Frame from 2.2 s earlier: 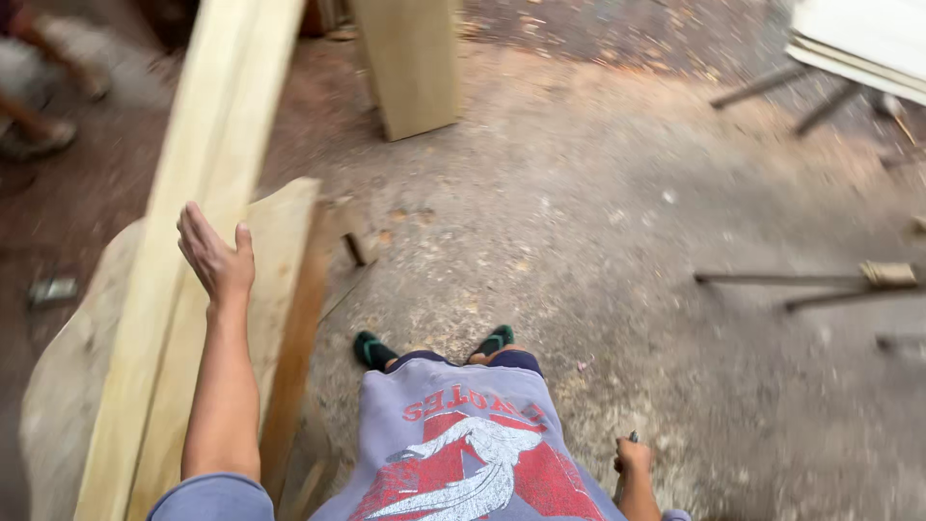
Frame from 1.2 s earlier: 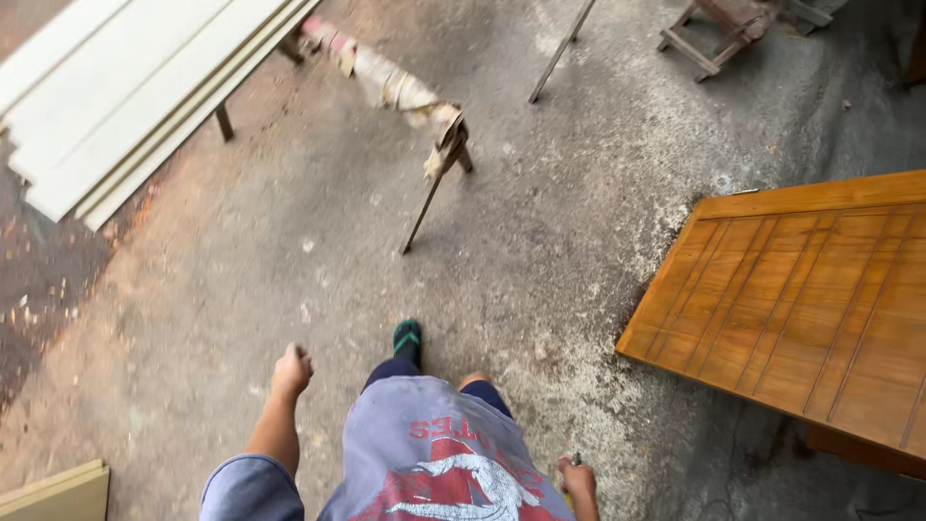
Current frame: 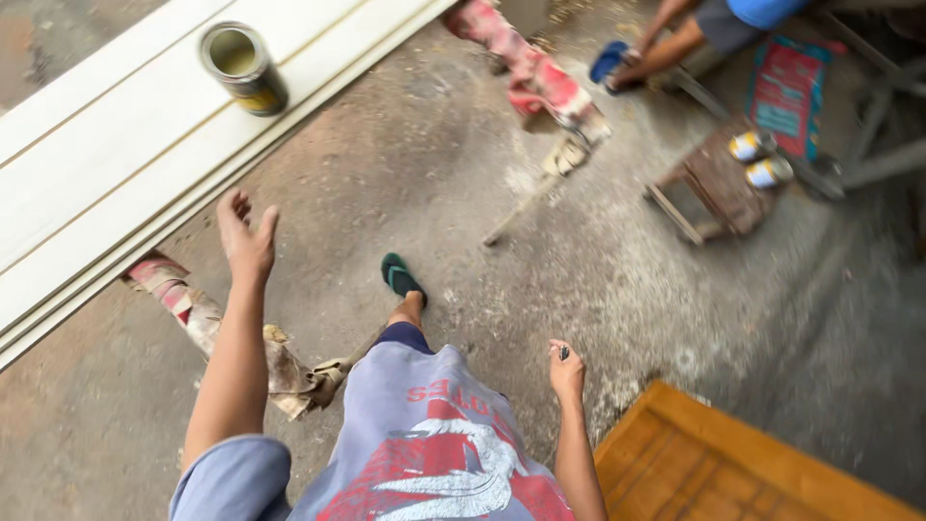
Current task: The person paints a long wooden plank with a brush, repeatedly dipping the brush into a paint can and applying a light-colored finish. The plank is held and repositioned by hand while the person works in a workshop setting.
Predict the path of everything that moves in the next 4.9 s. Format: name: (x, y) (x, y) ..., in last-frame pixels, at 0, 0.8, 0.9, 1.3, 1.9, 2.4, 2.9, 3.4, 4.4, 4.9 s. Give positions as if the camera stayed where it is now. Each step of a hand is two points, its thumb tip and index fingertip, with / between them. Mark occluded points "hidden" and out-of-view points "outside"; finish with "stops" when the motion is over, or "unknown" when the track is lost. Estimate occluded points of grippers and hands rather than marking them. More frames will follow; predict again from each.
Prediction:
open paint can: (243, 68) (262, 95) (265, 92) (263, 129) (282, 188) (281, 177) (315, 131) (321, 108) (374, 49) (372, 56)
yellow-handled paintbrush: (563, 353) (406, 83) (398, 80) (392, 64) (404, 44) (500, 95) (469, 101) (460, 111) outside (415, 42)
long pale wooden plank: (217, 162) (217, 162) (217, 162) (297, 101) (312, 83) (344, 178) (392, 154) (391, 169) (325, 226) (325, 226)
left hand: (272, 213)/(237, 196) (324, 125)/(250, 115) (331, 126)/(253, 120) (331, 151)/(257, 172) (354, 200)/(283, 229) (351, 203)/(272, 217) (379, 183)/(287, 184) (391, 164)/(297, 168) (427, 124)/(356, 75) (431, 131)/(362, 72)
right hand: (553, 344)/(553, 338) (374, 117)/(356, 86) (373, 118)/(347, 83) (372, 108)/(339, 70) (395, 93)/(367, 66) (478, 141)/(446, 111) (465, 142)/(434, 119) (456, 160)/(431, 131) outside (416, 40)/(418, 30)

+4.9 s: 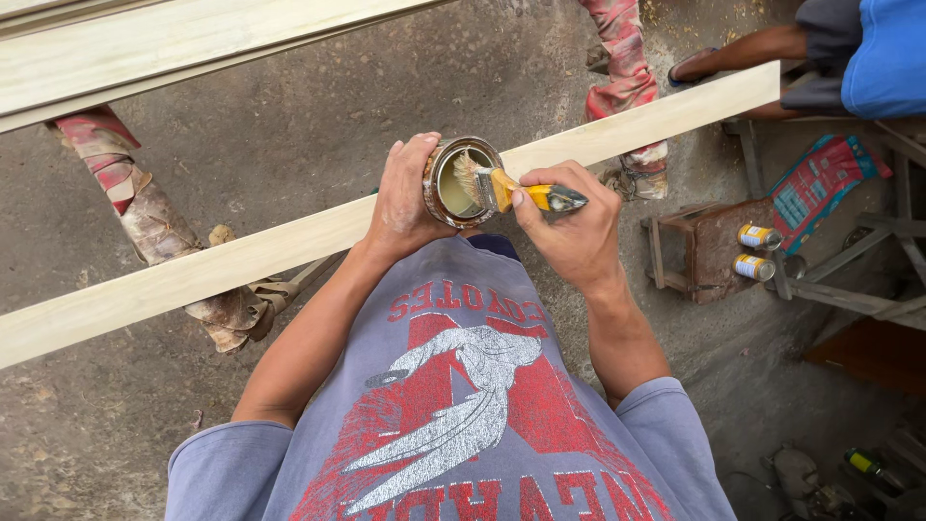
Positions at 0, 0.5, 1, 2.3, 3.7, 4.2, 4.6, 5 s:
open paint can: (463, 182) (467, 183) (477, 174) (451, 133) (449, 123) (451, 129) (445, 139) (437, 147)
yellow-handled paintbrush: (518, 192) (501, 181) (583, 193) (665, 115) (780, 64) (694, 119) (661, 122) (671, 118)
left hand: (470, 222)/(434, 139) (467, 226)/(438, 143) (482, 215)/(449, 134) (485, 170)/(425, 99) (482, 168)/(427, 97) (488, 176)/(423, 102) (481, 181)/(412, 115) (475, 185)/(403, 128)
right hand: (521, 193)/(530, 180) (494, 180)/(503, 168) (599, 193)/(604, 184) (655, 122)/(660, 115) (792, 66)/(793, 69) (698, 120)/(707, 110) (659, 127)/(665, 121) (659, 124)/(663, 121)

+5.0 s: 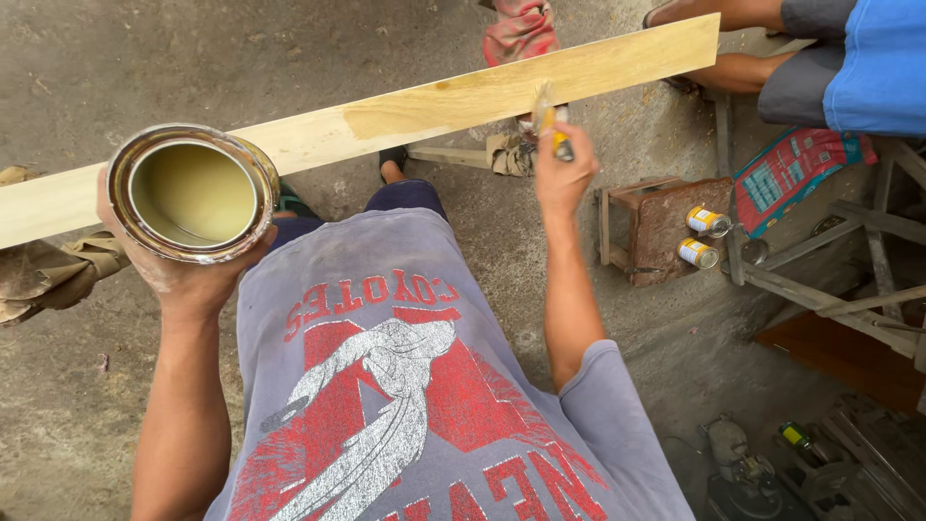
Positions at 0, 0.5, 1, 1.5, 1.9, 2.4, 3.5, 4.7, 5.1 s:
open paint can: (192, 194) (164, 209) (122, 210) (122, 206) (157, 222) (129, 217) (106, 226) (19, 213) (58, 214)
yellow-handled paintbrush: (551, 124) (521, 105) (594, 76) (570, 86) (323, 154) (377, 143) (94, 236) (432, 109) (437, 63)
left hand: (270, 231)/(120, 179) (249, 243)/(94, 195) (220, 249)/(55, 223) (215, 239)/(40, 194) (231, 249)/(65, 189) (198, 250)/(29, 189) (173, 260)/outside (133, 236)/outside (162, 242)/outside
right hand: (537, 131)/(543, 127) (513, 105)/(517, 99) (596, 81)/(598, 80) (557, 93)/(565, 88) (347, 155)/(349, 143) (382, 156)/(397, 145) (76, 235)/(86, 222) (420, 110)/(425, 104) (439, 70)/(441, 65)

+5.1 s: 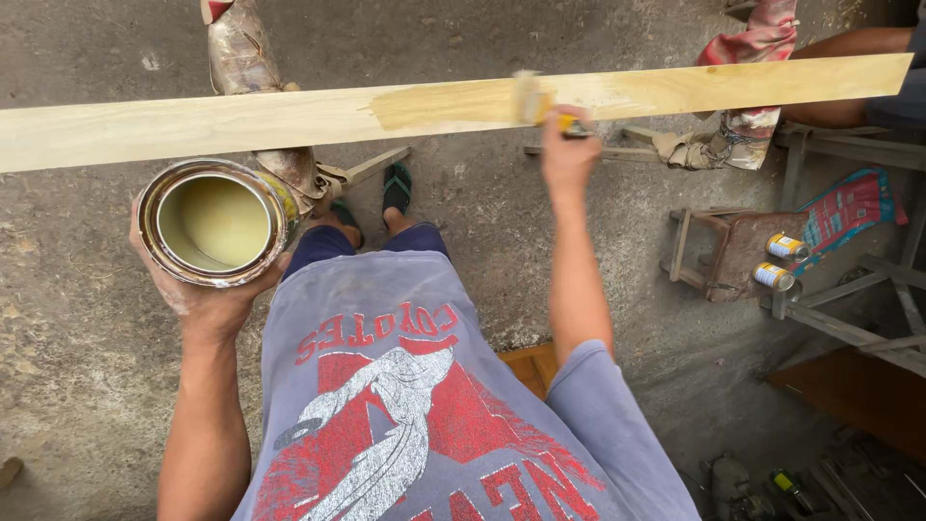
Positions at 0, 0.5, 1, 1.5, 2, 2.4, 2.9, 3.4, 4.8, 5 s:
open paint can: (216, 221) (198, 215) (166, 207) (174, 208) (194, 198) (207, 195) (209, 206) (214, 197) (115, 241) (89, 227)
yellow-handled paintbrush: (548, 110) (465, 101) (517, 128) (475, 154) (539, 155) (688, 128) (717, 122) (670, 130) (371, 150) (262, 152)
left hand: (289, 255)/(146, 204) (275, 245)/(131, 193) (238, 242)/(92, 172) (244, 246)/(101, 170) (263, 241)/(126, 168) (274, 253)/(145, 192) (281, 257)/(186, 194) (285, 255)/(184, 193) (211, 271)/(39, 234) (186, 259)/(5, 214)
right hand: (549, 118)/(551, 112) (472, 107)/(478, 101) (498, 128)/(499, 125) (460, 156)/(466, 153) (540, 154)/(542, 151) (683, 124)/(683, 122) (711, 117)/(715, 116) (647, 137)/(653, 131) (371, 155)/(377, 146) (281, 159)/(287, 147)

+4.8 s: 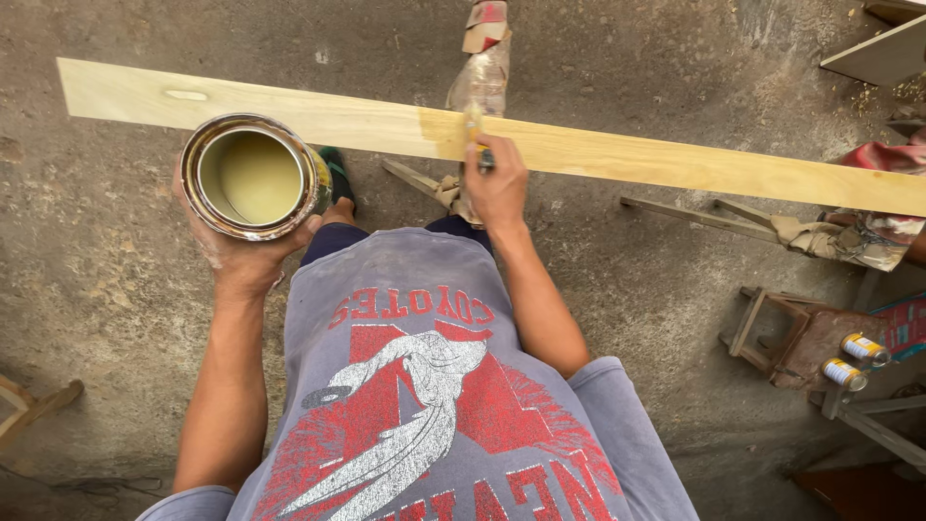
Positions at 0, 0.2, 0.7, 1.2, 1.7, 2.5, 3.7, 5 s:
open paint can: (253, 177) (235, 160) (196, 115) (198, 103) (204, 116) (167, 117) (139, 136) (65, 114)
yellow-handled paintbrush: (477, 139) (377, 126) (435, 143) (419, 126) (614, 111) (186, 124) (271, 176) (291, 144)
left hand: (324, 221)/(195, 158) (304, 207)/(176, 134) (261, 166)/(136, 72) (261, 166)/(140, 73) (273, 181)/(146, 90) (217, 166)/(83, 61) (180, 176)/(46, 82) (142, 168)/outside
right hand: (476, 144)/(483, 136) (393, 135)/(399, 126) (438, 152)/(447, 145) (436, 140)/(444, 134) (626, 125)/(632, 123) (180, 117)/(195, 110) (278, 167)/(290, 166) (293, 156)/(304, 147)

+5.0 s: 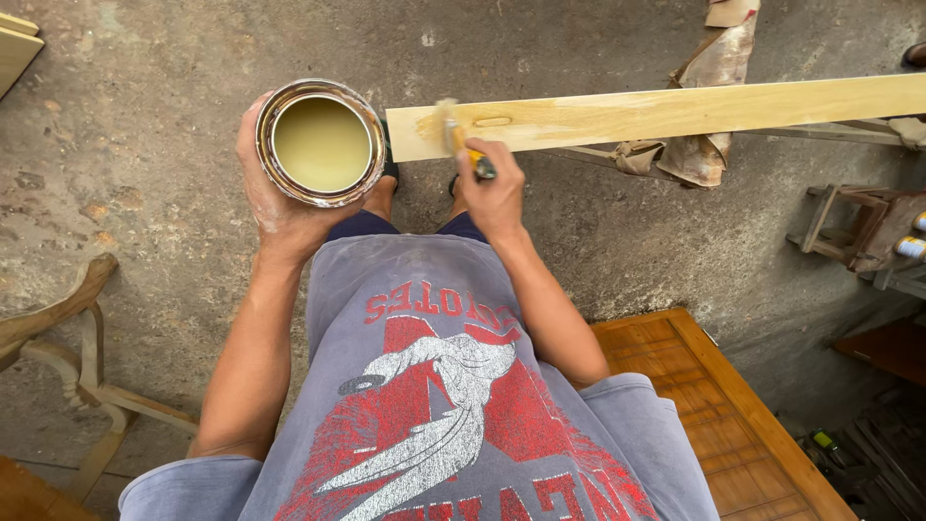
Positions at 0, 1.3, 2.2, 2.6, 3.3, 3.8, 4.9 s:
open paint can: (321, 143) (352, 155) (393, 147) (404, 148) (373, 155) (327, 235) (337, 242)
yellow-handled paintbrush: (463, 140) (471, 173) (655, 163) (710, 160) (740, 101) (453, 120) (470, 93)
left hand: (377, 186)/(262, 108) (403, 195)/(304, 122) (431, 197)/(349, 119) (440, 206)/(354, 122) (432, 205)/(314, 154) (392, 251)/(278, 240) (393, 255)/(288, 250)
right hand: (466, 152)/(474, 141) (478, 177)/(484, 169) (640, 159)/(646, 156) (707, 155)/(707, 153) (739, 94)/(744, 94) (457, 119)/(460, 109) (470, 105)/(475, 87)

